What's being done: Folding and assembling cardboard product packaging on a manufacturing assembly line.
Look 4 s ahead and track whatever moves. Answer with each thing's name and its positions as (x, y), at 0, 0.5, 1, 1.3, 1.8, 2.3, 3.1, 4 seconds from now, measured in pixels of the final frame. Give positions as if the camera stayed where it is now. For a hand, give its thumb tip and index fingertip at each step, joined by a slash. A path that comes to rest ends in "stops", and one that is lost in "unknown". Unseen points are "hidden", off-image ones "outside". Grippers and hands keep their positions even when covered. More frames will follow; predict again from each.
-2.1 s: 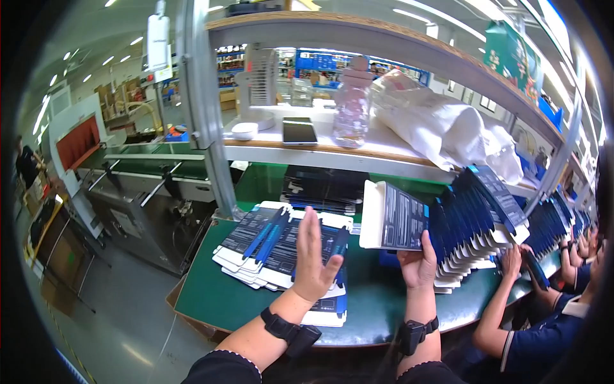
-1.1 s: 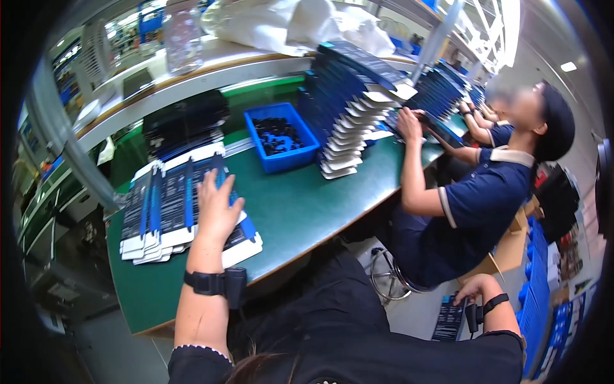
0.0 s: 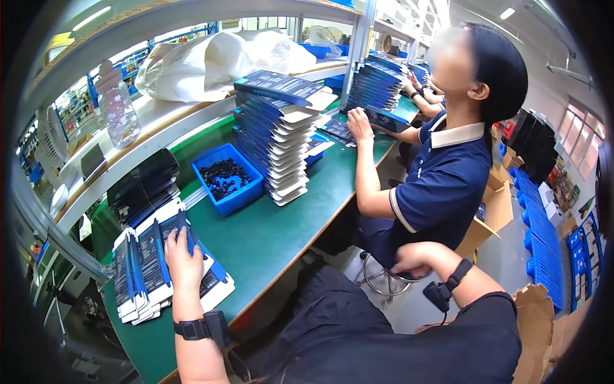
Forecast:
dark printed cardboard box: (177, 233) (185, 225) (236, 241) (244, 248) (245, 247) (246, 246) (229, 254) (228, 262)
small black plastic clip: hidden hidden hidden hidden hidden (217, 171) (185, 219) (187, 225)
left hand: (194, 250)/(182, 230) (201, 241)/(191, 224) (190, 230)/(175, 223) (199, 230)/(200, 230) (202, 228)/(200, 228) (205, 226)/(199, 224) (187, 234)/(187, 235) (182, 238)/(183, 238)
right hand: (394, 274)/(409, 272) (195, 230)/(194, 235) (221, 219)/(222, 231) (227, 166)/(232, 165) (236, 188)/(235, 181) (215, 168)/(218, 164) (187, 222)/(188, 218) (191, 224)/(191, 220)

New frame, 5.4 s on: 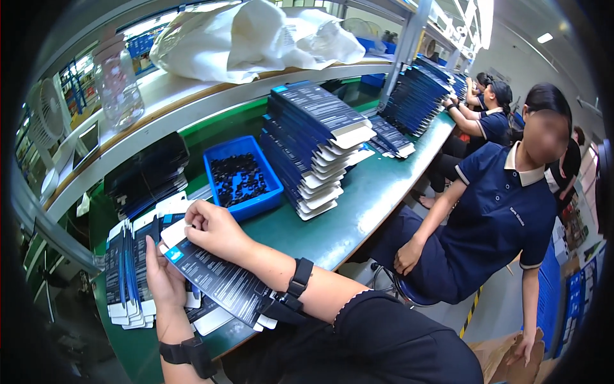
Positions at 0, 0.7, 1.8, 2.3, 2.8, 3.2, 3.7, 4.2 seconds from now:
dark printed cardboard box: (219, 276) (227, 284) (211, 235) (190, 224) (195, 257) (203, 273) (204, 277) (215, 289)
small black plastic clip: hidden hidden (217, 175) (173, 169) (160, 213) hidden hidden hidden
left hand: (149, 238)/(175, 229) (188, 246)/(186, 236) (177, 241)/(235, 236) (194, 253)/(212, 236) (153, 239)/(142, 228) (147, 238)/(159, 236) (154, 239)/(154, 233) (174, 244)/(175, 238)
right hand: (189, 231)/(192, 223) (184, 244)/(186, 234) (226, 180)/(223, 168) (202, 203)/(201, 198) (192, 236)/(188, 196) (189, 226)/(187, 208) (190, 227)/(189, 209) (189, 222)/(194, 235)

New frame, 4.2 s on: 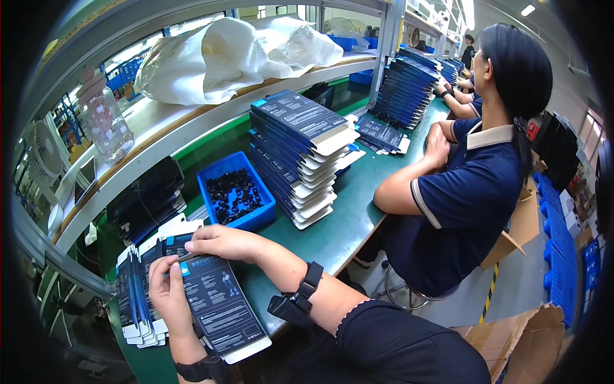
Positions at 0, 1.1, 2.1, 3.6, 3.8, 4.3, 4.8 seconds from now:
dark printed cardboard box: (219, 305) (178, 229) (186, 239) (203, 256) (196, 257) (189, 251) (281, 289)
left hand: (175, 266)/(176, 260) (158, 260)/(159, 253) (168, 267)/(113, 256) unknown
right hand: (187, 244)/(194, 255) (221, 193)/(214, 187) (216, 197)/(211, 187) (209, 219)/(199, 203) (198, 223)/(188, 207) (197, 235)/(188, 195) (327, 246)/(308, 210)

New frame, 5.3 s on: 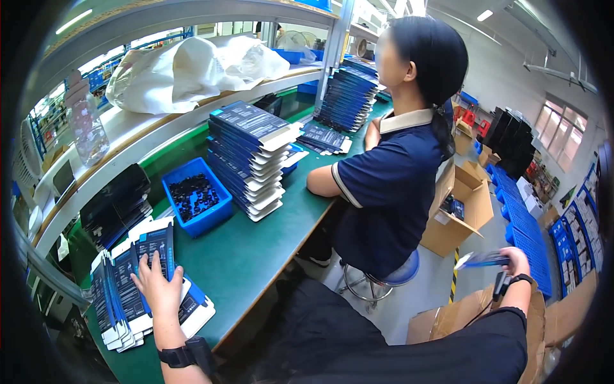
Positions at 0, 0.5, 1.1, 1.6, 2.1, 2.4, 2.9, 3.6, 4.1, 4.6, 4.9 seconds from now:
dark printed cardboard box: (159, 252) (155, 251) (165, 233) (220, 287) (231, 296) (226, 291) (218, 297) (215, 289) (217, 288) (218, 286) (223, 287)
small black plastic clip: hidden hidden hidden hidden hidden (191, 181) (185, 208) (179, 250) (180, 254) (181, 255) hidden
left hand: (177, 273)/(154, 255) (172, 268)/(157, 256) (193, 265)/(171, 243) (167, 255)/(172, 257) (189, 256)/(190, 260) (180, 252)/(182, 255) (170, 258)/(171, 261) (168, 258)/(167, 254) (170, 260)/(167, 252) (173, 262)/(168, 251) (175, 261)/(171, 248)
right hand: (504, 252)/(502, 252) (469, 286)/(473, 293) (175, 233)/(170, 233) (182, 190)/(187, 191) (206, 206)/(205, 202) (195, 185)/(191, 173) (183, 268)/(179, 262) (182, 251)/(177, 245) (183, 253)/(185, 249) (183, 251)/(187, 249) (187, 254)/(192, 250)

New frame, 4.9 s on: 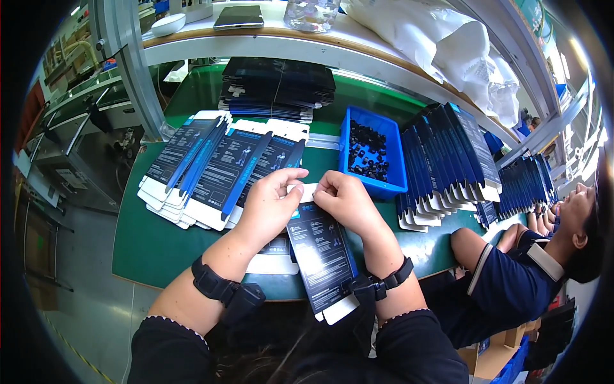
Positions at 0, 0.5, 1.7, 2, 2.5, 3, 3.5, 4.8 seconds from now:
dark printed cardboard box: (321, 254) (327, 255) (336, 250) (333, 251) (317, 230) (323, 173) (305, 196) (295, 228)
small black plastic clip: hidden hidden hidden hidden (310, 169) (340, 112) (296, 129) hidden
left hand: (302, 191)/(307, 175) (307, 190)/(313, 174) (310, 190)/(313, 184) (311, 196)/(313, 201) (289, 176)/(305, 172) (325, 217)/(338, 201) (276, 155)/(257, 126) (279, 167)/(276, 154)
right hand: (318, 195)/(324, 195) (322, 195)/(328, 194) (321, 186)/(321, 187) (313, 191)/(314, 188) (336, 173)/(334, 149) (369, 148)/(360, 139) (327, 170)/(333, 140) (327, 175)/(331, 148)

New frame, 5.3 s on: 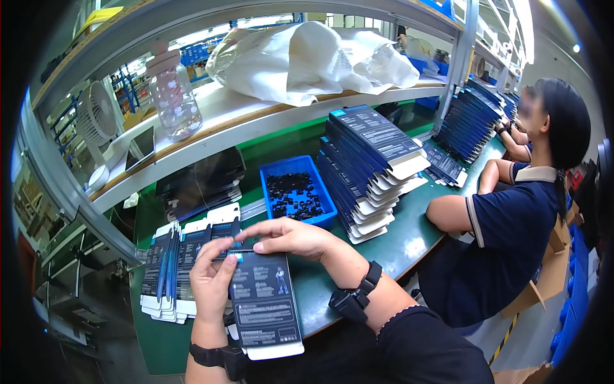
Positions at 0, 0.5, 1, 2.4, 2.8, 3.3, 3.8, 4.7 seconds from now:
dark printed cardboard box: (264, 300) (254, 240) (253, 243) (524, 329) hidden hidden hidden hidden
dark printed cardboard box: hidden hidden hidden (216, 249) (216, 253) (213, 255) (199, 255) (253, 292)
left hand: (235, 259)/(227, 242) (265, 281)/(226, 228) (261, 283)/(230, 231) (238, 256)/(229, 244) (227, 253)/(204, 238) (227, 257)/(203, 241) (223, 261)/(203, 240) (226, 250)/(233, 243)
right hand: (255, 248)/(239, 239) (269, 205)/(260, 195) (266, 210)/(254, 198) (541, 323)/(540, 319) (516, 368)/(519, 367) (392, 305)/(396, 299) (229, 230)/(235, 240) (305, 198)/(306, 188)

